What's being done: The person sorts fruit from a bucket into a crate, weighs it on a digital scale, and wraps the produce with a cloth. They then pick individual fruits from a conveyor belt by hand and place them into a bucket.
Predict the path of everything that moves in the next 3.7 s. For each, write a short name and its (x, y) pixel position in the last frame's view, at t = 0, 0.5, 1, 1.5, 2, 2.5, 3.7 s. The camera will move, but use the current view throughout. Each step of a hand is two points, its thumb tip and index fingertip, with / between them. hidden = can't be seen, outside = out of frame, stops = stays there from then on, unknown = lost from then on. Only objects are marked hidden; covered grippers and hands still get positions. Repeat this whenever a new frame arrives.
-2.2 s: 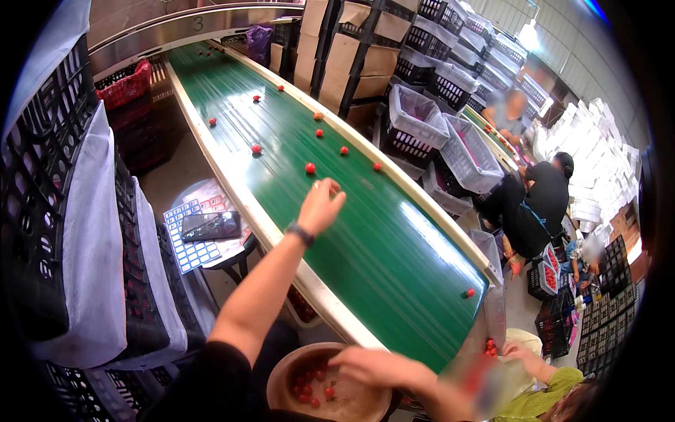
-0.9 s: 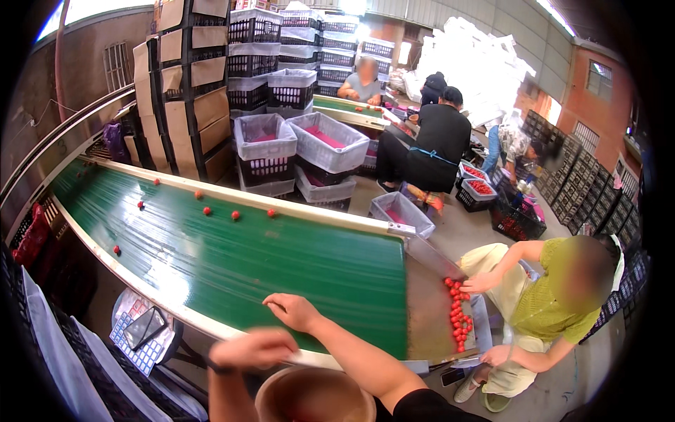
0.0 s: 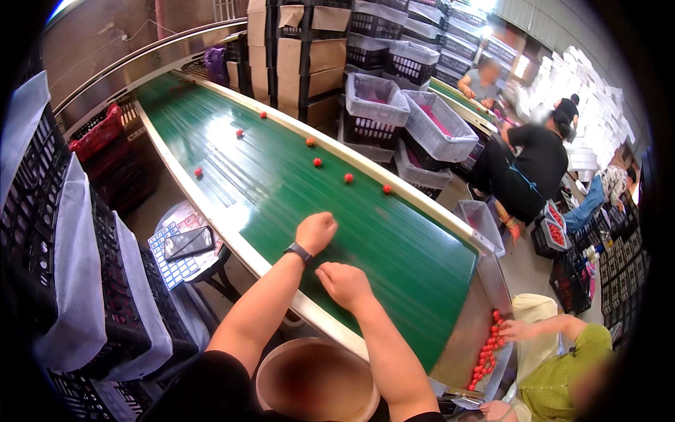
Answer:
red cherry tomato: (239, 133) (239, 133) (239, 133) (239, 133) (239, 133) (313, 172) (434, 281)
left hand: (334, 222)/(326, 226) (331, 227)/(324, 230) (329, 226)/(319, 230) (318, 203)/(308, 199) (244, 172)/(241, 167) (299, 153)/(297, 156) (397, 209)/(397, 207)
right hand: (319, 273)/(324, 274) (315, 277)/(320, 279) (308, 277)/(318, 282) (309, 277)/(320, 283) (308, 283)/(318, 286) (301, 286)/(311, 290) (310, 279)/(316, 279)

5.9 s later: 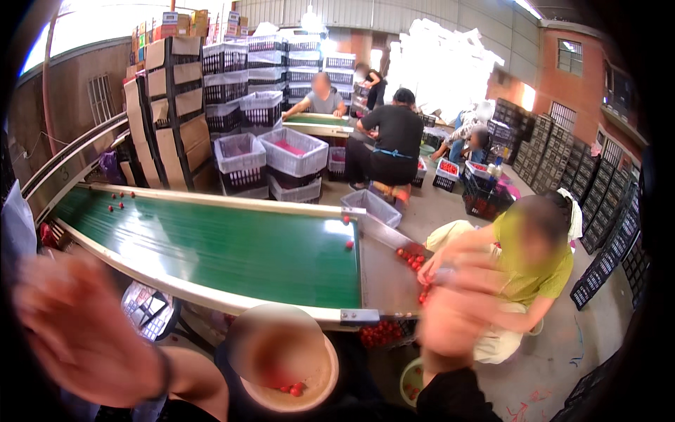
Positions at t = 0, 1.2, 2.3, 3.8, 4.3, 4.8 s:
right hand: (461, 315)/(463, 292) (319, 303)/(325, 301) (321, 305)/(327, 306) (323, 304)/(330, 308) (320, 306)/(325, 307) (383, 302)/(368, 303)

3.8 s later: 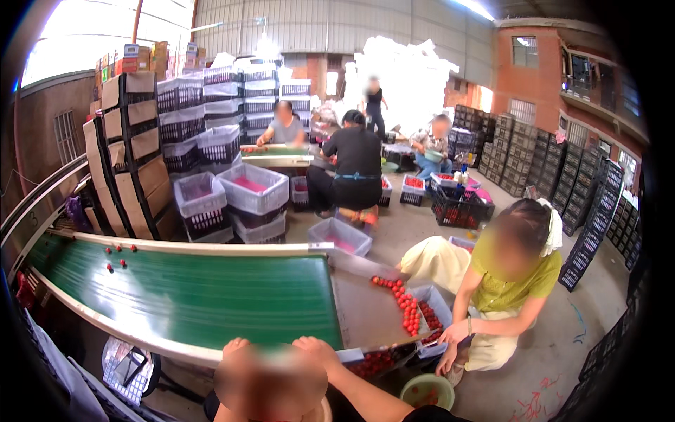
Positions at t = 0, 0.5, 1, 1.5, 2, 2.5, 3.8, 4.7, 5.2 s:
red cherry tomato: (110, 267) (110, 267) (110, 267) (110, 267) (110, 267) (110, 267) (143, 276) hidden hidden
red cherry tomato: (119, 248) (119, 248) (119, 248) (119, 248) (119, 248) (119, 248) (119, 248) (157, 248) hidden
left hand: (249, 351)/(245, 351) (243, 346)/(242, 346) (235, 346)/(236, 346) (237, 346)/(239, 350) (250, 356)/(251, 360) (247, 341)/(250, 344) (157, 284)/(148, 273) (174, 254)/(169, 250) (215, 304)/(220, 308)
right hand: (289, 349)/(298, 351) (287, 350)/(293, 350) (352, 338)/(336, 341) (379, 421)/outside (350, 391)/(356, 397) (359, 389)/(357, 394) (207, 352)/(210, 354) (210, 362)/(215, 363) (209, 349)/(213, 354)

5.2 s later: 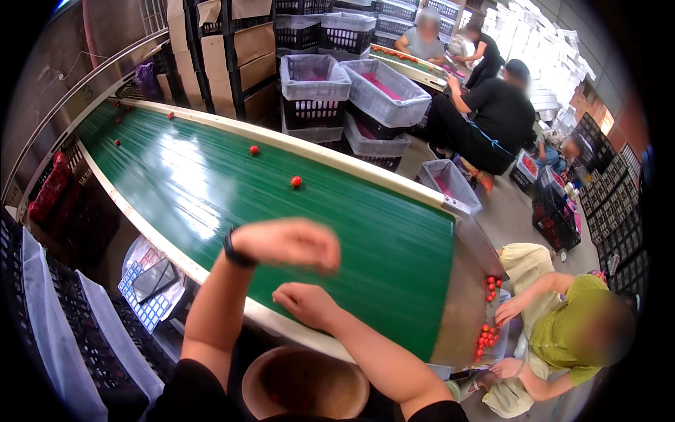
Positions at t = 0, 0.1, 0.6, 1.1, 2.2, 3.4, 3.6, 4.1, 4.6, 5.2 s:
red cherry tomato: (296, 183) (296, 183) (296, 183) (358, 214) hidden hidden hidden hidden hidden hidden
left hand: (327, 261)/(330, 266) (346, 354)/(352, 351) (282, 169)/(275, 160) (358, 207)/(355, 198) (305, 222)/(314, 223) (292, 219)/(305, 222) stops
right hand: (280, 297)/(283, 300) (288, 290)/(286, 293) (275, 294)/(278, 298) (282, 296)/(283, 296) (284, 290)/(285, 293) (276, 290)/(273, 296) (273, 289)/(271, 296) (270, 287)/(269, 291) stops

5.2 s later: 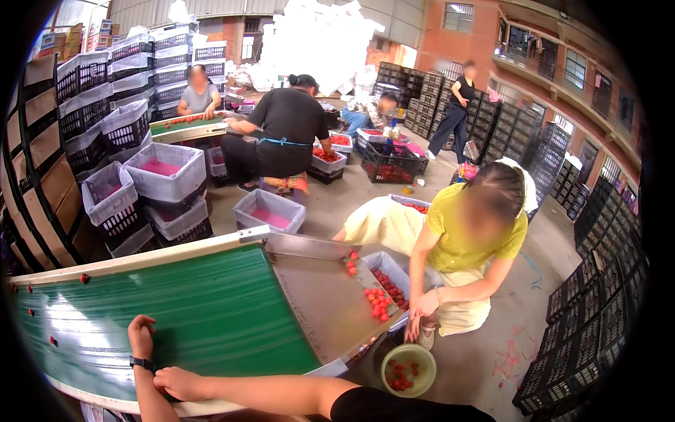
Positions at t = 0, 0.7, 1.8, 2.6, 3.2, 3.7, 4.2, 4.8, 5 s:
red cherry tomato: (54, 341) (54, 341) (54, 341) (54, 341) (54, 341) (110, 315) hidden hidden hidden
red cherry tomato: (84, 279) (84, 279) (84, 279) (84, 279) (84, 279) (84, 279) (143, 277) hidden hidden
left hand: (143, 329)/(151, 325) (144, 325)/(150, 323) (137, 327)/(137, 319) (142, 320)/(144, 312) (134, 321)/(136, 314) (127, 318)/(119, 311) (179, 264)/(175, 259) (223, 368)/(222, 361) (221, 406)/(216, 397)
right hand: (164, 388)/(166, 390) (166, 390)/(167, 388) (168, 384)/(164, 387) (177, 383)/(174, 383) (174, 385)/(171, 385) (171, 388)/(169, 390) (177, 396)/(168, 385) (187, 380)/(184, 381) (188, 374)/(185, 377)

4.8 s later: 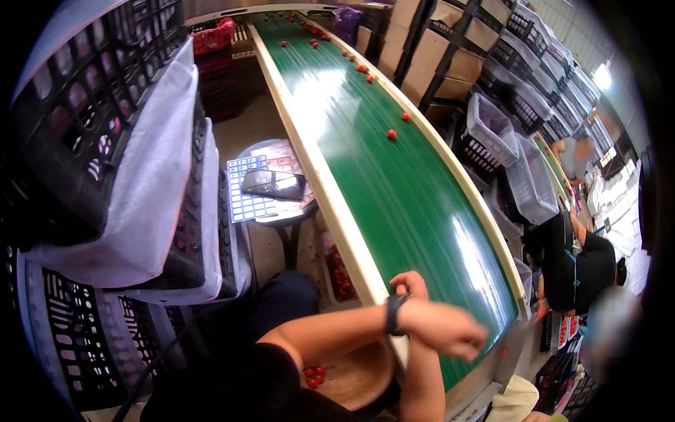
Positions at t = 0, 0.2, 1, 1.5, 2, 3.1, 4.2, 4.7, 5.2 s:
left hand: (473, 355)/(471, 347) (412, 348)/(414, 336) (396, 195)/(399, 195) (393, 192)/(397, 195) (394, 195)/(398, 200) (371, 177)/(374, 181) (372, 176)/(374, 180) (389, 188)/(395, 179) (390, 186)/(396, 175)
right hand: (398, 288)/(395, 285) (405, 289)/(401, 286) (390, 286)/(386, 284) (391, 284)/(386, 283) (390, 280)/(388, 277) (373, 259)/(371, 263) (372, 262)/(370, 265) (378, 274)/(376, 273) (420, 261)/(419, 259)

